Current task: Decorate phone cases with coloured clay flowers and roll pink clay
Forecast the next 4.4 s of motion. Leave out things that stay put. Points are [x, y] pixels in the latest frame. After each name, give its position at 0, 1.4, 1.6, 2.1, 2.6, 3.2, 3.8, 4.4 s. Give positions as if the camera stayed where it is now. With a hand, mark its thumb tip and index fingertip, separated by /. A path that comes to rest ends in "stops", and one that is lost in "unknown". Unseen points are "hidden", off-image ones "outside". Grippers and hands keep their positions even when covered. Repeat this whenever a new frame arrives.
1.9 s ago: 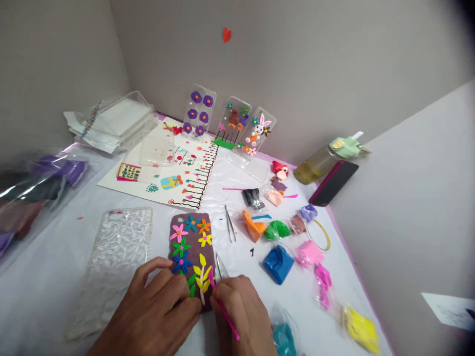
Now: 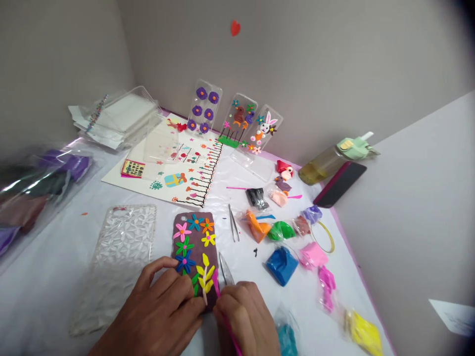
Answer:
pink clay sculpting tool: [225, 318] [220, 311] [227, 315] [219, 310] [219, 316] [223, 324] [212, 294] [209, 296]
left hand: [201, 301]/[200, 315] [201, 303]/[197, 319] [198, 308]/[196, 320] [200, 307]/[197, 322] [197, 306]/[197, 322] [205, 312]/[202, 319] stops
right hand: [226, 302]/[213, 310] [224, 305]/[206, 306] [229, 300]/[213, 306] [226, 301]/[208, 308] [223, 300]/[208, 307] [226, 310]/[209, 322] [225, 310]/[208, 321] [222, 312]/[201, 326]

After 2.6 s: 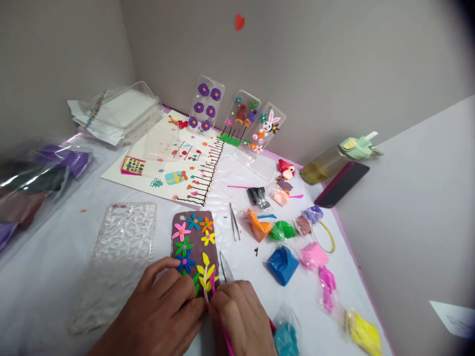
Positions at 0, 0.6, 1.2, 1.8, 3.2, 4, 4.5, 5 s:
pink clay sculpting tool: [220, 316] [224, 324] [213, 294] [210, 296] [234, 325] [238, 322] [245, 318] [255, 308]
left hand: [198, 306]/[197, 321] [206, 312]/[202, 319] [206, 314]/[200, 320] [206, 315]/[202, 321] [205, 310]/[204, 317] [207, 310]/[205, 319] [205, 311]/[206, 318] [203, 318]/[207, 320]
right hand: [224, 300]/[208, 307] [227, 310]/[210, 322] [227, 310]/[209, 321] [224, 313]/[202, 326] [230, 310]/[221, 319] [234, 309]/[224, 317] [237, 305]/[230, 318] [245, 300]/[241, 315]

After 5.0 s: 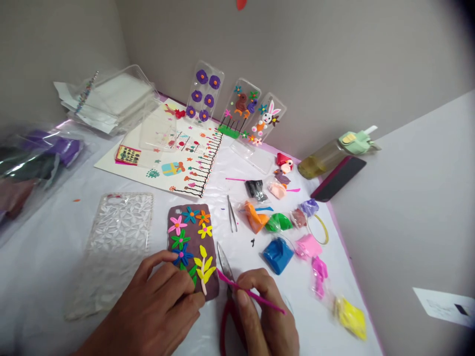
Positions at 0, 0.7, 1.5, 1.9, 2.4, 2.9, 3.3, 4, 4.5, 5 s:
pink clay sculpting tool: [250, 294] [225, 297] [219, 304] [231, 305] [224, 297] [231, 302] [235, 304] [222, 306] [222, 305] [269, 304]
left hand: [200, 304]/[203, 306] [197, 305]/[204, 301] [196, 306]/[199, 307] [197, 306]/[202, 305] [198, 304]/[202, 303] [197, 305]/[202, 304] [197, 305]/[204, 304] [195, 304]/[196, 311] [197, 301]/[199, 305] [182, 300]/[181, 316]
right hand: [241, 287]/[237, 301] [222, 293]/[213, 304] [218, 296]/[205, 299] [221, 296]/[211, 301] [218, 292]/[206, 296] [222, 293]/[214, 303] [222, 300]/[215, 307] [215, 298]/[206, 302] [217, 299]/[206, 304] [258, 299]/[248, 305]

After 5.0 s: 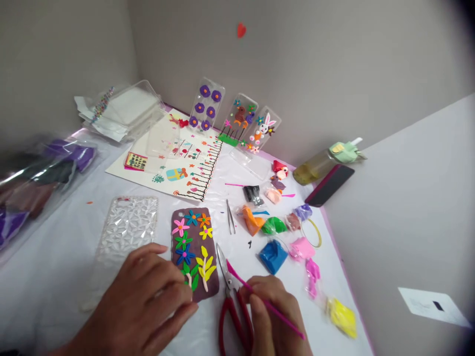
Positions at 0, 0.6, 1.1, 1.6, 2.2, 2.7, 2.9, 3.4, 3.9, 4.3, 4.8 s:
pink clay sculpting tool: [265, 303] [213, 278] [197, 310] [220, 309] [276, 286] [328, 265] stops
bag of green clay: [274, 225] [274, 225] [274, 225] [274, 225] [274, 225] [274, 225] [274, 225] [275, 227] [287, 245] [274, 232] [280, 237]
bag of orange clay: [252, 221] [252, 221] [252, 221] [252, 221] [252, 221] [252, 221] [252, 221] [252, 221] [252, 221] [252, 221] [233, 237]
left hand: [187, 291]/[186, 307] [187, 335]/[188, 293] unknown
right hand: [254, 292]/[245, 297] [230, 347]/[226, 341] outside [343, 330]/[332, 294] [345, 304]/[316, 267] [277, 263]/[255, 248] [220, 270]/[202, 246] [273, 235]/[273, 218] [282, 244]/[282, 227] [262, 229]/[269, 210] [236, 252]/[235, 229]

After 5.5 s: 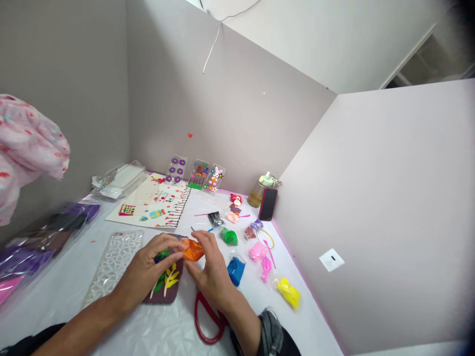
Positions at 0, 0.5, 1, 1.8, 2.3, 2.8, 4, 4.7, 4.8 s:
bag of orange clay: [192, 250] [193, 253] [185, 264] [214, 252] stops
small bag of purple clay: [257, 225] [257, 225] [257, 225] [257, 225] [257, 220] [200, 259] [188, 269] stops
left hand: [184, 251]/[185, 250] [182, 249]/[181, 250] [181, 258]/[184, 259] [148, 222]/[147, 221] [161, 231]/[161, 231] [187, 266]/[193, 261] [180, 260]/[183, 262] [178, 257]/[185, 254] [178, 257]/[186, 252]
right hand: [187, 261]/[189, 236] [185, 261]/[188, 255] [179, 271]/[173, 267] [240, 231]/[236, 225] [250, 222]/[252, 218] [214, 271]/[196, 261] [200, 271]/[186, 271] [184, 278]/[183, 261] [182, 276]/[182, 253]

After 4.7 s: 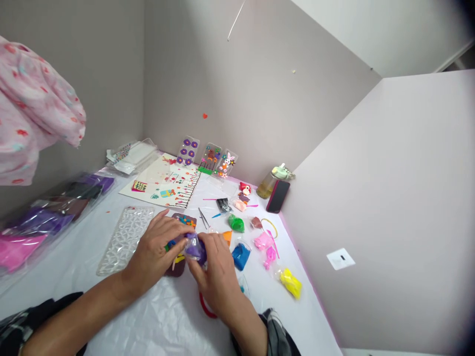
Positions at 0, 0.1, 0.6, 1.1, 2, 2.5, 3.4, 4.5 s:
small bag of purple clay: [195, 247] [196, 246] [200, 255] [200, 247] [197, 240] [200, 235] stops
left hand: [188, 236]/[195, 234] [188, 235]/[196, 232] [192, 243]/[192, 247] [189, 239]/[193, 239] [198, 239]/[203, 240] [197, 238]/[199, 243] [197, 242]/[199, 243] [194, 243]/[199, 244]
right hand: [193, 256]/[192, 241] [192, 254]/[192, 233] [202, 241]/[200, 243] [191, 252]/[200, 239] [207, 246]/[197, 243] [204, 250]/[204, 246] [209, 248]/[201, 252] [204, 250]/[196, 253]

